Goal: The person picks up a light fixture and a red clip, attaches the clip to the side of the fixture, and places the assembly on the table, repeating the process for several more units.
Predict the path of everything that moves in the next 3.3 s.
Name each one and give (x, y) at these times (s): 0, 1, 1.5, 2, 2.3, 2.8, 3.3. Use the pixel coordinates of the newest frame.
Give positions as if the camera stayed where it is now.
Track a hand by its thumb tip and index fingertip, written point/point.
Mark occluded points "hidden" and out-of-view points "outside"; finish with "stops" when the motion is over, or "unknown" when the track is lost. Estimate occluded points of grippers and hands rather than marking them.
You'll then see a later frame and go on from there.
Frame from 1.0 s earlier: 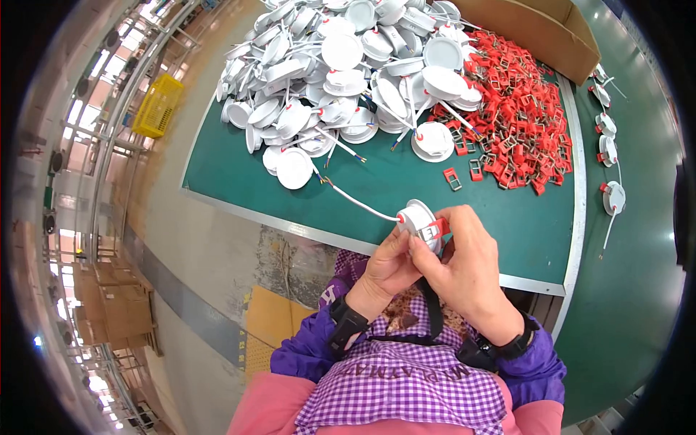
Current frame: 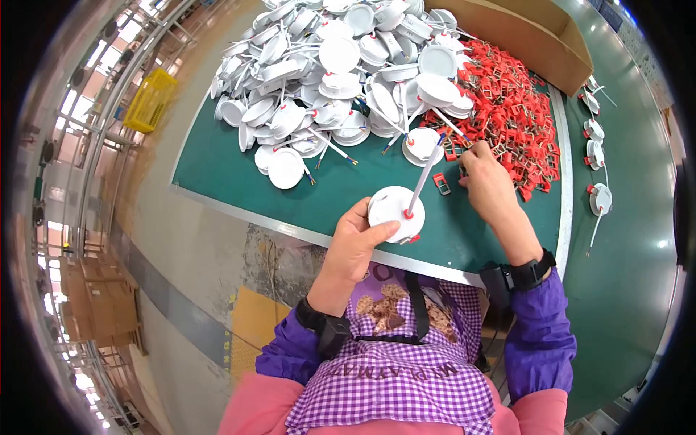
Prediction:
white round light fixture with cable: (396, 214) (414, 238) (421, 228) (428, 235) (448, 242) (590, 236) (590, 242)
red spring clip: (464, 172) (467, 193) (448, 223) (459, 225) (479, 231) (576, 233) (579, 239)
white round light fixture with cable: (423, 146) (423, 146) (423, 146) (423, 146) (423, 146) (423, 146) (402, 192)
white round light fixture with cable: (384, 100) (384, 100) (384, 100) (384, 100) (384, 100) (384, 100) (376, 117)
white round light fixture with cable: (437, 89) (437, 89) (437, 89) (437, 89) (437, 89) (437, 89) (448, 172)
left hand: (393, 222)/(388, 195) (426, 243)/(425, 223) (439, 238)/(433, 217) (446, 249)/(445, 226) (462, 261)/(464, 236) (417, 139)/(400, 130) (396, 167)/(392, 167)
right hand: (466, 176)/(469, 166) (463, 196)/(471, 193) (459, 233)/(459, 229) (463, 239)/(469, 215) (477, 253)/(481, 224) (601, 241)/(601, 235) (465, 209)/(464, 200)

